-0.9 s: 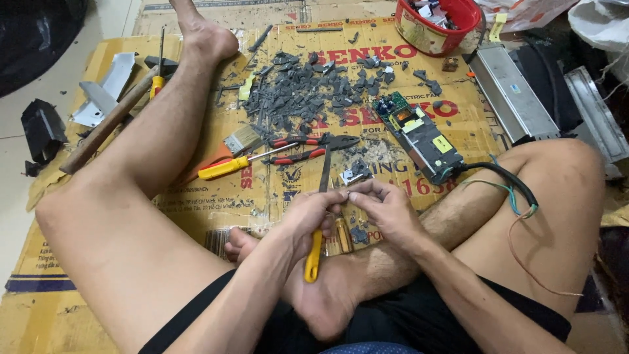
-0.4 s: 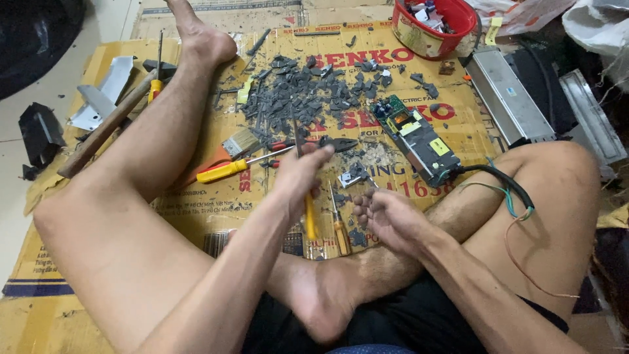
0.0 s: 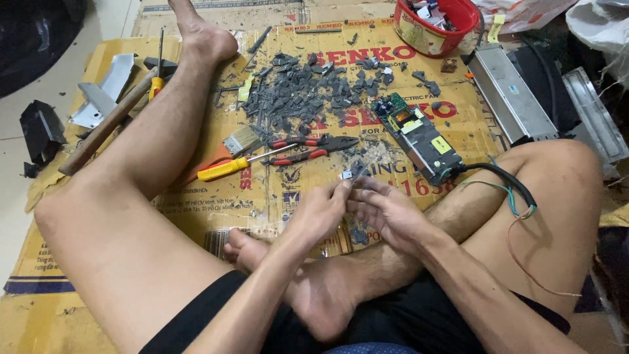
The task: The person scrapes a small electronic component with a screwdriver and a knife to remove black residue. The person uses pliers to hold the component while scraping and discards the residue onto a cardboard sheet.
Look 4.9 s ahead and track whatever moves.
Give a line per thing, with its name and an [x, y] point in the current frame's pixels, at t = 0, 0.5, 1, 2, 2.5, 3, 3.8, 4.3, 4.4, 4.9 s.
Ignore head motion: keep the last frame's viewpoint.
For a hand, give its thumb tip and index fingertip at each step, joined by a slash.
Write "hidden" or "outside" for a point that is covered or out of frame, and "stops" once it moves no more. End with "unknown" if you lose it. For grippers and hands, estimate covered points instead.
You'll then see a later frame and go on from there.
yellow-handled knife: [354, 178] [359, 185] [363, 186] [355, 183] [357, 172] [368, 177] [361, 177] [334, 202] [315, 216] [360, 184]
small residue-coated electronic component: [353, 191] [360, 191] [365, 191] [362, 184] [363, 178] [373, 176] [365, 177] [363, 182] [366, 179] [361, 187]
left hand: [347, 188]/[357, 193] [351, 196]/[357, 182] [358, 197]/[359, 179] [354, 184]/[358, 179] [350, 176]/[361, 176] [368, 184]/[373, 171] [360, 188]/[365, 177] [335, 172]/[339, 171] [340, 175]/[347, 170] [353, 192]/[360, 184]
right hand: [359, 193]/[356, 180] [368, 190]/[366, 185] [370, 188]/[369, 186] [368, 185]/[369, 183] [375, 179]/[374, 179] [381, 177]/[380, 175] [369, 182]/[370, 182] [371, 183]/[369, 183] [373, 185]/[372, 182] [368, 189]/[367, 186]

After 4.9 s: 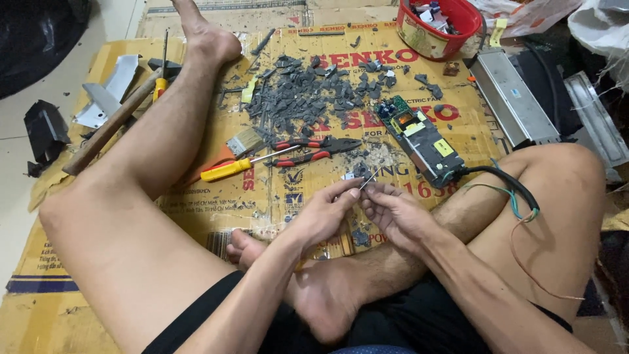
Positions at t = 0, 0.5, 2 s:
small residue-coated electronic component: [363, 189] [362, 188] [375, 184]
left hand: [355, 193]/[362, 185] [353, 188]/[359, 179] [372, 189]/[376, 181]

